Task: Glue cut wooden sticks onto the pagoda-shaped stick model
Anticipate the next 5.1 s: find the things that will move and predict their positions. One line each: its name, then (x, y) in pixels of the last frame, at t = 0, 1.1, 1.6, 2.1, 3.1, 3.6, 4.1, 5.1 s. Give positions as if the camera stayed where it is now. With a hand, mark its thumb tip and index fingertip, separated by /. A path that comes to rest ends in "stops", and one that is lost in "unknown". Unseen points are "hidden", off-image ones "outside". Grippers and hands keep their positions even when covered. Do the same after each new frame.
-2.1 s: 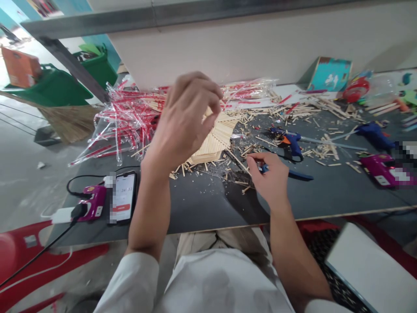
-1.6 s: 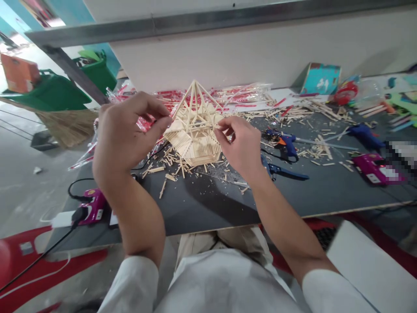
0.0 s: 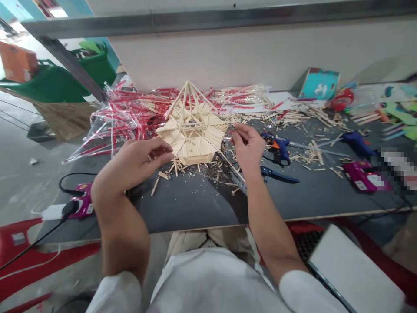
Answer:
left hand: (175, 159)/(174, 158) (170, 171)/(168, 168) (205, 169)/(202, 164) (200, 146)/(196, 153) (179, 137)/(185, 140) unknown
right hand: (233, 134)/(234, 128) (247, 128)/(240, 128) (232, 140)/(233, 136) (229, 144)/(227, 141) (227, 153)/(224, 152) (225, 157)/(226, 154) (232, 154)/(230, 150) (244, 140)/(242, 134)

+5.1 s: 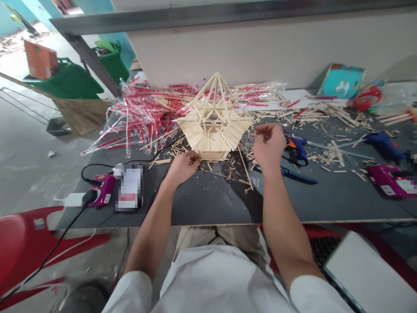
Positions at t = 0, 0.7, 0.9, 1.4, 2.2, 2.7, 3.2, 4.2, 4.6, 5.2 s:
clear plastic stencil ruler: (229, 177) (229, 177) (223, 172) (219, 171) (214, 176) (236, 144) (237, 127) stops
left hand: (200, 162)/(200, 161) (215, 167)/(204, 164) (209, 166)/(205, 166) (202, 168)/(203, 168) (175, 167)/(182, 168) (202, 140)/(196, 150) (205, 131)/(195, 141) (206, 128)/(193, 137) stops
right hand: (260, 137)/(259, 130) (237, 172)/(238, 169) (233, 177)/(232, 169) (231, 176)/(232, 174) (246, 175)/(247, 173) (258, 143)/(260, 144) (254, 135)/(260, 136) (259, 130)/(265, 131) (259, 130)/(265, 131) (262, 126)/(265, 132)

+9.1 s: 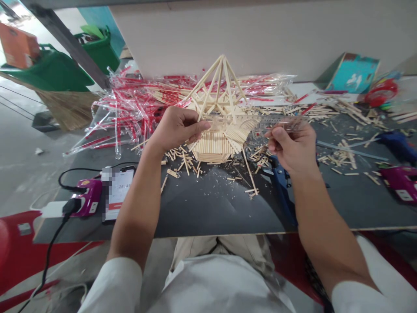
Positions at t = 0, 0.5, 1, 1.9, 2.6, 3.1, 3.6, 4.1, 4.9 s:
clear plastic stencil ruler: (253, 126) (254, 126) (253, 126) (214, 166) (236, 240) (245, 221) (247, 203) (245, 191) (230, 195)
left hand: (209, 126)/(193, 138) (208, 126)/(192, 138) (208, 126)/(195, 138) (174, 163)/(171, 171) (222, 202)/(217, 207) (217, 179)/(214, 186) (212, 169)/(211, 176) (210, 166)/(211, 172) (209, 166)/(210, 165)
right hand: (274, 128)/(277, 130) (274, 128)/(276, 130) (274, 128)/(277, 129) (260, 166)/(260, 164) (217, 157)/(222, 157) (281, 145)/(280, 144) (280, 144)/(280, 143) (283, 146)/(282, 144) (212, 168)/(217, 170)

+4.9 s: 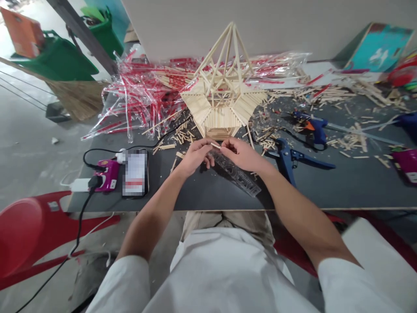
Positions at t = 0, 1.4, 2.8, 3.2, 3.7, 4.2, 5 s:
clear plastic stencil ruler: (236, 174) (237, 173) (234, 169) (233, 167) stops

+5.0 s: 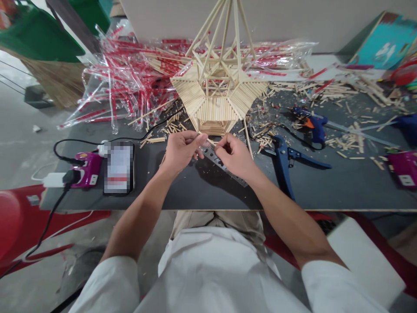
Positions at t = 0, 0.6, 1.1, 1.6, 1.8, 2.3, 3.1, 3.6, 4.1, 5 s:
clear plastic stencil ruler: (223, 165) (227, 168) (234, 168) (229, 160) (225, 166) stops
short wooden stick: (212, 143) (213, 144) (214, 144) (212, 137) (213, 138) (221, 145) (220, 138) (225, 141) (219, 143) (219, 143)
blue hand cutter: (285, 157) (285, 157) (285, 157) (285, 157) (285, 157) (285, 157) (289, 161) (245, 166) (230, 158) (229, 157)
left hand: (208, 135)/(206, 144) (210, 136)/(208, 145) (210, 136)/(208, 145) (206, 134)/(200, 127) (207, 139)/(206, 125) (211, 147)/(218, 137) (207, 144)/(212, 140) (210, 149)/(218, 139) (212, 148)/(215, 145) (214, 149)/(215, 146)
right hand: (215, 150)/(220, 151) (216, 150)/(221, 150) (218, 147)/(224, 149) (221, 140)/(223, 143) (221, 141)/(223, 144) (226, 145)/(228, 149) (288, 172)/(304, 156) (249, 178)/(242, 179) (234, 174)/(225, 163) (233, 173)/(225, 161)

